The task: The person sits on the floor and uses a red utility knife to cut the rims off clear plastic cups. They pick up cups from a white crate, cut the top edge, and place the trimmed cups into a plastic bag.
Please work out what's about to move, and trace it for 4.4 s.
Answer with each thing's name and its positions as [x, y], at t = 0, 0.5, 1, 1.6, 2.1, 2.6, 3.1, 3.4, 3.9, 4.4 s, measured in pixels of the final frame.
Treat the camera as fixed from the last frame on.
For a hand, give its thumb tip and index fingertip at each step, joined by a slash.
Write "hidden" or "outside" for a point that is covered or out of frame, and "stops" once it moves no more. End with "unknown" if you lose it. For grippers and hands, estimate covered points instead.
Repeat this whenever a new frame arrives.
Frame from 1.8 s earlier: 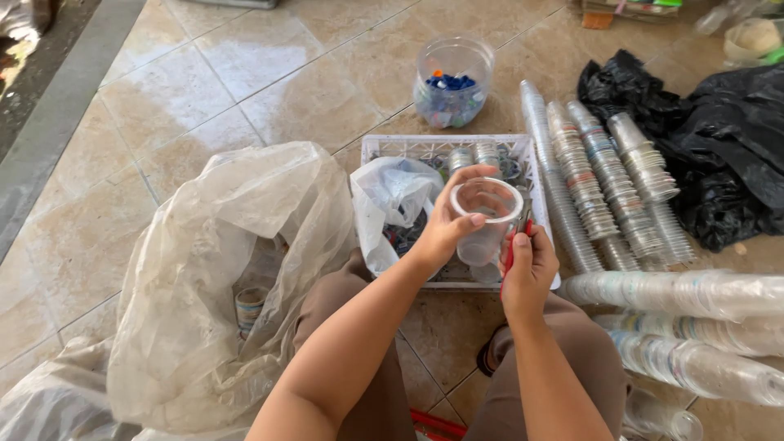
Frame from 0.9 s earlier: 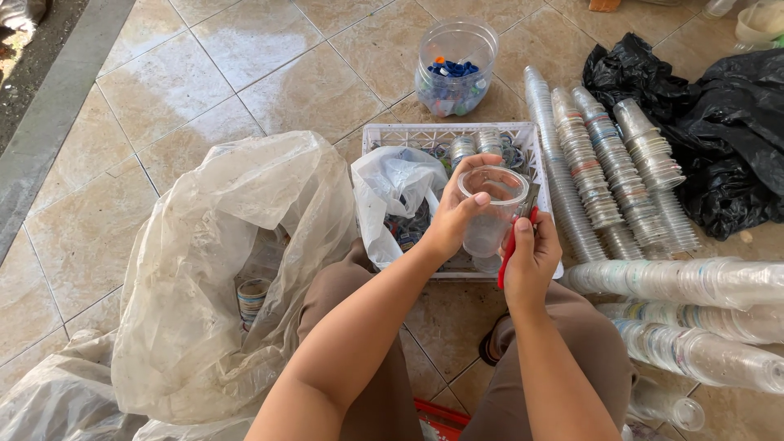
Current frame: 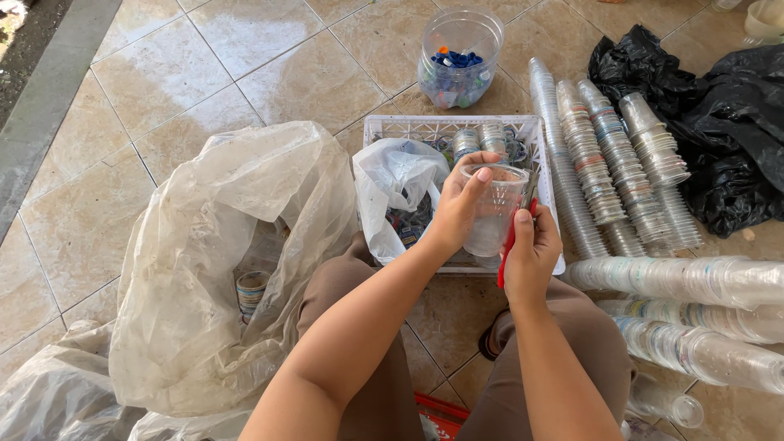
red utility knife: [514, 230] [518, 237] [521, 235] [518, 231] [514, 235] [511, 236] [514, 236] [520, 234] [541, 236] [556, 233]
clear plastic cup with printed lettering: [491, 208] [493, 213] [494, 213] [490, 211] [488, 211] [487, 210] [487, 215] [485, 210] [491, 225] [496, 235]
left hand: [483, 167]/[495, 154] [501, 176]/[501, 161] [504, 177]/[501, 160] [498, 175]/[494, 158] [508, 176]/[497, 163] [501, 172]/[483, 160] [512, 182]/[476, 162] [500, 177]/[471, 161] [481, 167]/[502, 179] [501, 178]/[503, 193]
right hand: [526, 209]/[512, 222] [528, 210]/[512, 228] [534, 209]/[519, 224] [526, 208]/[512, 225] [525, 207]/[512, 225] [519, 206]/[506, 229] [522, 208]/[510, 227] [529, 206]/[515, 224] [532, 208]/[536, 204] [528, 208]/[546, 205]

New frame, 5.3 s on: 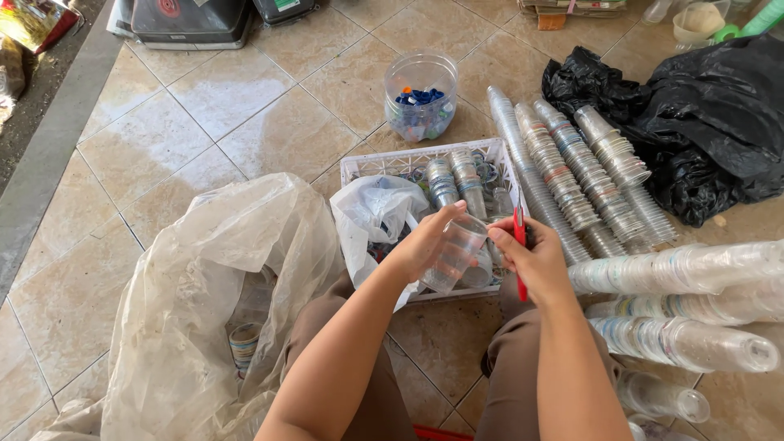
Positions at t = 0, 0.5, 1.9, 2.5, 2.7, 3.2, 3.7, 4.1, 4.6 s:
red utility knife: [519, 239] [509, 234] [512, 238] [503, 238] [502, 244] [505, 259] [656, 310] outside [759, 338]
clear plastic cup with printed lettering: [456, 252] [444, 249] [443, 231] [442, 229] [438, 226] [454, 217] [632, 216] outside [720, 336]
left hand: [460, 198]/[468, 217] [455, 199]/[454, 212] [462, 204]/[433, 185] [474, 216]/[436, 181] [466, 205]/[424, 174] [432, 182]/[443, 164] [461, 181]/[469, 154] [463, 194]/[479, 174] [440, 187]/[451, 170]
right hand: [490, 229]/[493, 226] [482, 228]/[487, 230] [493, 217]/[491, 218] [479, 219]/[482, 221] [481, 222]/[481, 224] [492, 231]/[489, 214] [682, 262]/[689, 260] outside [712, 336]/[778, 323]

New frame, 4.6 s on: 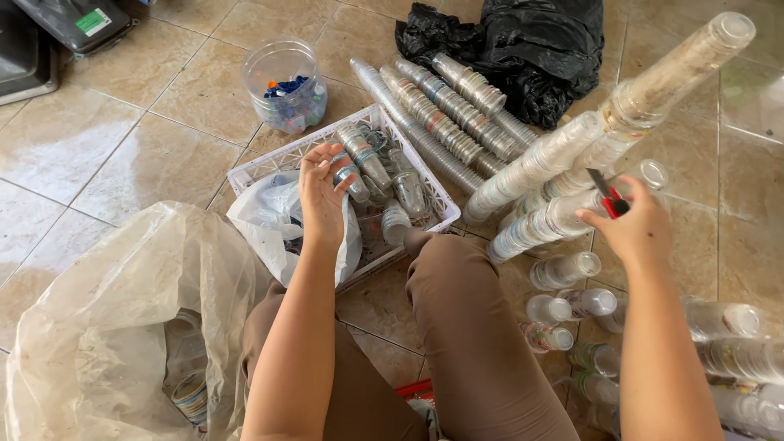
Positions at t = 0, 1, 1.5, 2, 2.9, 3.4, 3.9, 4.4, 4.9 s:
red utility knife: [611, 200] [410, 220] [412, 226] [398, 237] [431, 192] [433, 215] [419, 217] [398, 244] [383, 227]
clear plastic cup: hidden [380, 232] [380, 232] [381, 217] [383, 187] [389, 196] [376, 227] [357, 218] [349, 225]
left hand: [323, 166]/[327, 148] [276, 194]/[277, 184] [273, 195]/[275, 184] [281, 202]/[282, 191] [381, 222]/[349, 175] [384, 231]/[368, 178] [394, 254]/[345, 208] [378, 227]/[325, 200] [350, 215]/[318, 203]
right hand: [583, 211]/[620, 183] [411, 231]/[413, 222] [417, 235]/[419, 227] [380, 238]/[388, 221] [406, 206]/[419, 201] [412, 202]/[404, 196] [400, 208]/[389, 200] [383, 209]/[376, 212] [375, 225]/[381, 216]

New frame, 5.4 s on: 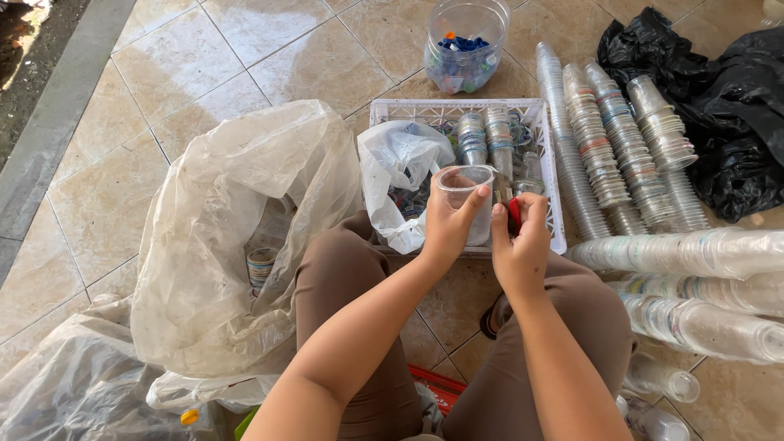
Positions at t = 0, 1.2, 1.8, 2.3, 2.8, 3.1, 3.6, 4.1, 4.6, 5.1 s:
red utility knife: [511, 213] [502, 242] [511, 240] [502, 241] [507, 239] [512, 239] [510, 242] [499, 247] [507, 243] [506, 241]
clear plastic cup: [467, 200] [472, 207] [474, 208] [471, 202] [479, 205] [486, 212] [478, 209] [468, 206] [476, 208] [475, 207]
left hand: [491, 189]/[460, 171] [499, 197]/[465, 175] [467, 180]/[472, 175] [461, 189]/[464, 167] [467, 202]/[471, 165] [497, 222]/[481, 172] [494, 224]/[480, 170] [457, 189]/[475, 165] [466, 197]/[483, 164] [465, 198]/[481, 164]
right hand: [502, 205]/[516, 204] [508, 211]/[498, 214] [522, 206]/[511, 208] [507, 212]/[498, 216] [512, 213]/[503, 217] [521, 215]/[511, 217] [515, 214]/[505, 219] [503, 220]/[493, 226] [513, 213]/[503, 219] [510, 215]/[501, 220]

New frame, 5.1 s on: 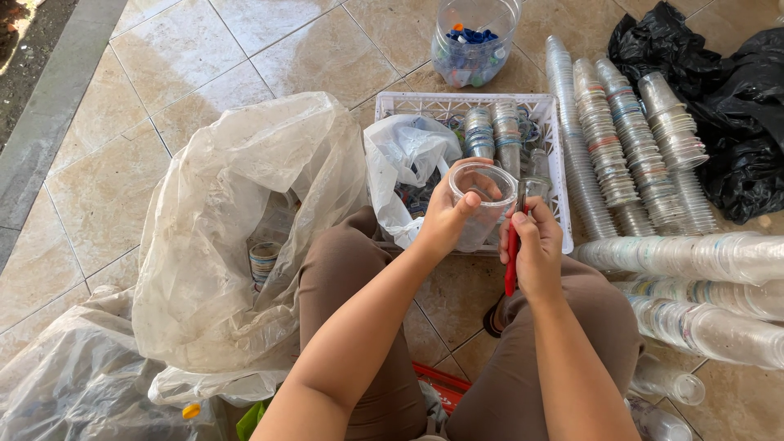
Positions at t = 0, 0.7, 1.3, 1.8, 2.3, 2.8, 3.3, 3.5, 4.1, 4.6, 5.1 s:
clear plastic cup: [480, 201] [482, 203] [479, 206] [483, 201] [492, 195] [489, 192] [491, 193] [487, 191] [486, 190] [486, 189] [480, 184]
left hand: [473, 194]/[488, 159] [467, 188]/[491, 158] [472, 190]/[491, 163] [481, 182]/[496, 163] [498, 191]/[499, 154] [499, 192]/[495, 152] [502, 193]/[498, 153] [501, 191]/[493, 152] [498, 189]/[487, 150] [502, 187]/[485, 149] [500, 182]/[478, 146]
right hand: [518, 212]/[508, 218] [518, 211]/[509, 213] [518, 211]/[507, 215] [520, 206]/[511, 209] [533, 200]/[524, 204] [529, 204]/[520, 207] [531, 203]/[521, 208] [527, 204]/[518, 210] [526, 202]/[514, 208] [525, 197]/[514, 205] [517, 198]/[508, 209]

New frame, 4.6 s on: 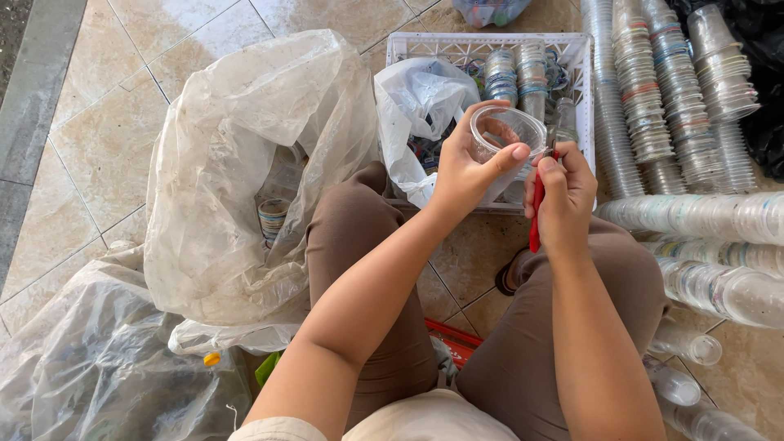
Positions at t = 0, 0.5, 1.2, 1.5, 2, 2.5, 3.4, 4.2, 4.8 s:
clear plastic cup: [505, 148] [498, 143] [503, 143] [517, 146] [519, 144] [519, 140] [511, 151] stops
left hand: [524, 146]/[506, 102] [522, 140]/[498, 99] [533, 149]/[493, 99] [506, 132]/[508, 96] [518, 137]/[506, 96] [520, 136]/[504, 93] [512, 140]/[500, 106] [517, 145]/[490, 107] [525, 145]/[483, 108]
right hand: [548, 157]/[535, 166] [540, 159]/[528, 170] [542, 155]/[531, 167] [563, 150]/[551, 164] [555, 152]/[544, 165] [561, 152]/[550, 163] [549, 161]/[536, 172] [545, 159]/[534, 172] [540, 159]/[531, 173]

